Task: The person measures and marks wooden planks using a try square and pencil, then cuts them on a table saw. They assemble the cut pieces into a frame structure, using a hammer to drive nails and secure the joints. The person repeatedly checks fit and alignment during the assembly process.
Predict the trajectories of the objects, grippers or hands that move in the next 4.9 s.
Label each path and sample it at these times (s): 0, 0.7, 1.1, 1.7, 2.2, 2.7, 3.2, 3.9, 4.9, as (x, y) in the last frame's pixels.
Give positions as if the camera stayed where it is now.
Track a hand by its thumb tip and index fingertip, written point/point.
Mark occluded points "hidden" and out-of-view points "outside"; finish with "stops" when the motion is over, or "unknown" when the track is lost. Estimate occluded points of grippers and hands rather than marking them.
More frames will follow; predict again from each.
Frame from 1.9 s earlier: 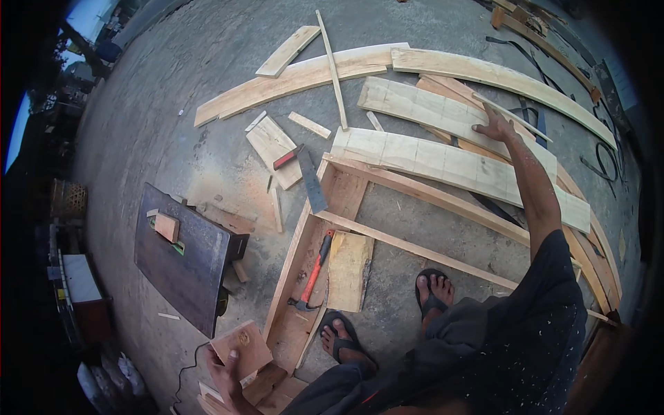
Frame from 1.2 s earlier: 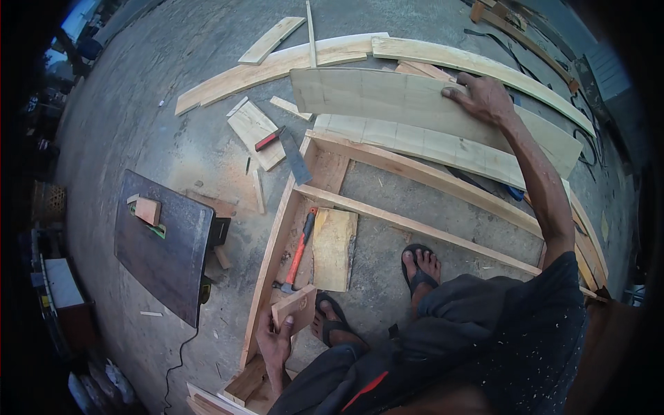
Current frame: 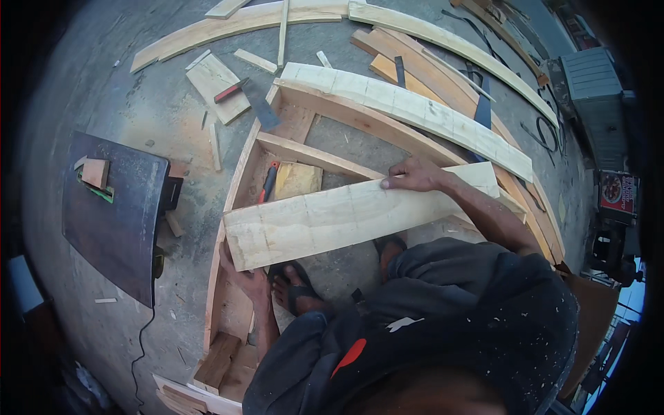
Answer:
small reddish wood block: (230, 252) (239, 240) (234, 239) (237, 241) (233, 266) (240, 249) (248, 230) (250, 244) (335, 227)
pale tapered plank: (363, 211) (391, 178) (355, 209) (347, 195) (385, 220) (364, 227) (344, 228) (309, 263) (397, 244)
left hand: (255, 250)/(221, 243) (241, 256)/(222, 248) (244, 252)/(224, 243) (245, 245)/(227, 238) (244, 252)/(218, 248) (245, 255)/(227, 248) (264, 260)/(245, 251) (271, 271)/(251, 261) (350, 256)/(336, 233)
right hand: (384, 185)/(394, 186) (411, 154)/(424, 166) (401, 181)/(411, 190) (400, 180)/(410, 194) (380, 196)/(390, 197) (389, 202)/(400, 204) (397, 212)/(395, 198) (263, 237)/(254, 216) (354, 222)/(348, 204)

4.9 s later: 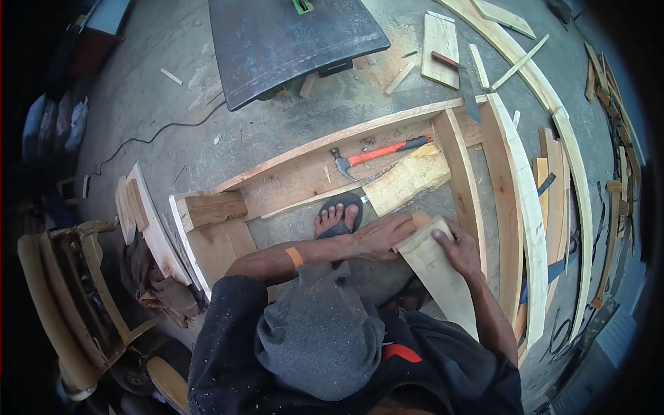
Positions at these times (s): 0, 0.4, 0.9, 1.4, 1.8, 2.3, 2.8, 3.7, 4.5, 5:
small reddish wood block: (417, 222) (398, 233) stops
pale tapered plank: (444, 280) (424, 258) stops
orange-handled claw hammer: (376, 154) (376, 154) (375, 143) (376, 168) (368, 189) (370, 200) (369, 205) (371, 209) (356, 216) (361, 222)
yellow tub of nails: hidden (243, 356) (243, 356) (214, 317) (218, 309) stops
left hand: (401, 253)/(415, 227) (335, 245)/(330, 224) (223, 348)/(218, 344) (211, 323)/(208, 321) (234, 305)/(238, 303) (224, 301)/(212, 292) (233, 303)/(217, 290) (225, 294)/(227, 292) (230, 291)/(229, 289) (232, 292)/(230, 290)
right hand: (435, 234)/(441, 219) (406, 181)/(403, 166) (384, 144)/(372, 135) (391, 178)/(389, 170) (381, 198)/(377, 189) (381, 211)/(379, 204) (379, 215)/(378, 208) (380, 218)/(379, 211) (363, 226)/(362, 219) (368, 233)/(366, 224)

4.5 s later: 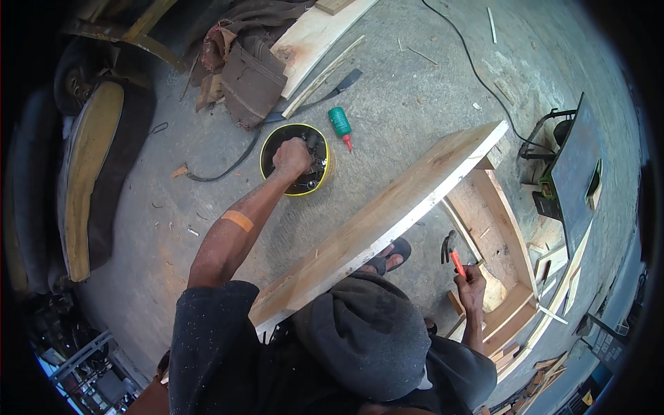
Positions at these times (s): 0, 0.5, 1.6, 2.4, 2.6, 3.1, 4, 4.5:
pale tapered plank: (459, 330) (459, 330) (459, 330) (459, 330) (459, 330) (459, 330) (459, 330) (436, 360)
orange-handled claw hammer: (460, 267) (460, 275) (462, 277) (461, 277) (463, 278) (460, 274) (468, 364) (455, 355)
small bunch of nails: hidden hidden (284, 157) (281, 153) (281, 152) (279, 149) (534, 292) hidden
left hand: (303, 158)/(300, 154) (301, 159)/(296, 153) (280, 162)/(283, 165) (298, 159)/(300, 154) (302, 159)/(304, 158) (274, 146)/(279, 147) (533, 296)/(532, 292) (446, 308)/(458, 297)
right hand: (459, 278)/(459, 272) (460, 286)/(460, 279) (462, 290)/(462, 283) (463, 290)/(463, 283) (464, 291)/(464, 284) (461, 286)/(461, 282) (460, 361)/(459, 358) (455, 348)/(449, 349)

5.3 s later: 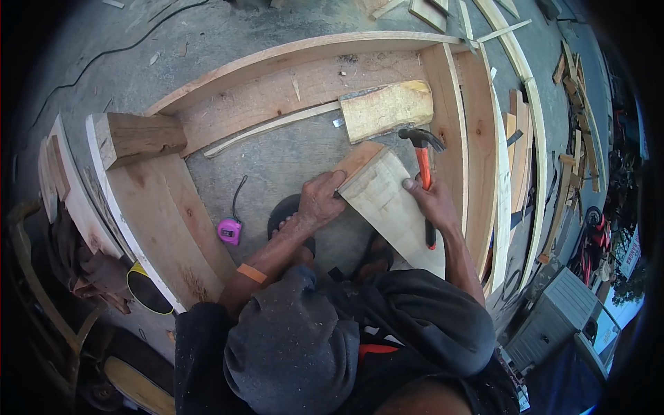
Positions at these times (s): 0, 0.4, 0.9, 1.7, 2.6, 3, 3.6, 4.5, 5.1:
pale tapered plank: (403, 213) (402, 211) (402, 211) (402, 210) (400, 212) (400, 213) (398, 213) (425, 249) (470, 325)
orange-handled claw hammer: (424, 176) (423, 176) (423, 176) (424, 175) (423, 176) (423, 176) (420, 175) (415, 170) (499, 294)
left hand: (345, 189)/(344, 173) (344, 190)/(343, 173) (347, 192)/(345, 174) (345, 192)/(344, 174) (301, 148)/(303, 146) (329, 148)/(330, 143) (323, 151)/(326, 150) (349, 158)/(335, 150) (473, 274)/(472, 259)
right hand: (403, 182)/(419, 191) (403, 180)/(416, 188) (402, 181)/(417, 189) (402, 182)/(415, 188) (401, 179)/(412, 187) (401, 177)/(411, 185) (398, 176)/(408, 184) (394, 191)/(403, 188) (486, 304)/(491, 297)

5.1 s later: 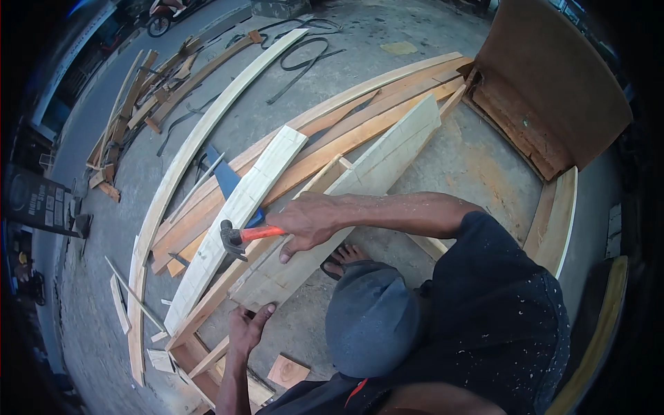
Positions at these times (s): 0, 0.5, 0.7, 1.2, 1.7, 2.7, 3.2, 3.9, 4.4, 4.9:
pale tapered plank: (342, 202) (406, 126) (417, 127) (420, 137) (416, 138) (424, 149) (421, 142) (405, 135) (413, 137) (425, 148)
orange-handled claw hammer: (268, 231) (364, 137) (381, 140) (400, 152) (412, 152) (465, 232) (439, 201) stops
left hand: (274, 305)/(268, 299) (344, 201)/(336, 200) (361, 202)/(354, 198) (367, 215)/(360, 201) (372, 229)/(367, 206) (370, 224)/(365, 207) (374, 230)/(368, 206) (381, 215)/(373, 204) (380, 213)/(374, 206) (374, 232)/(368, 210)
right hand: (287, 260)/(283, 226) (380, 160)/(381, 137) (395, 162)/(395, 139) (405, 167)/(405, 142) (412, 167)/(410, 142) (457, 224)/(467, 217) (408, 159)/(407, 170) (376, 132)/(372, 127) (340, 161)/(334, 157) (456, 92)/(470, 94)

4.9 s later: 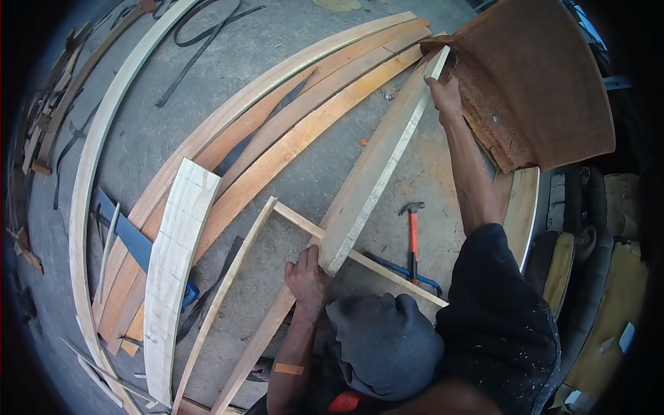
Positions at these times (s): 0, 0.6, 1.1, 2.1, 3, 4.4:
pale tapered plank: (384, 161) (398, 167) (395, 169) (390, 169) (424, 179) hidden
pale tapered plank: (174, 270) (174, 270) (174, 270) (174, 270) (174, 270) (225, 395)
left hand: (326, 269)/(316, 248) (325, 268)/(318, 252) (323, 269)/(319, 257) (323, 268)/(320, 255) (234, 286)/(219, 276) outside
right hand: (426, 78)/(440, 79) (435, 59)/(428, 65) (432, 63)/(428, 69) (432, 61)/(431, 67) (449, 141)/(446, 136) (275, 382)/(264, 397)

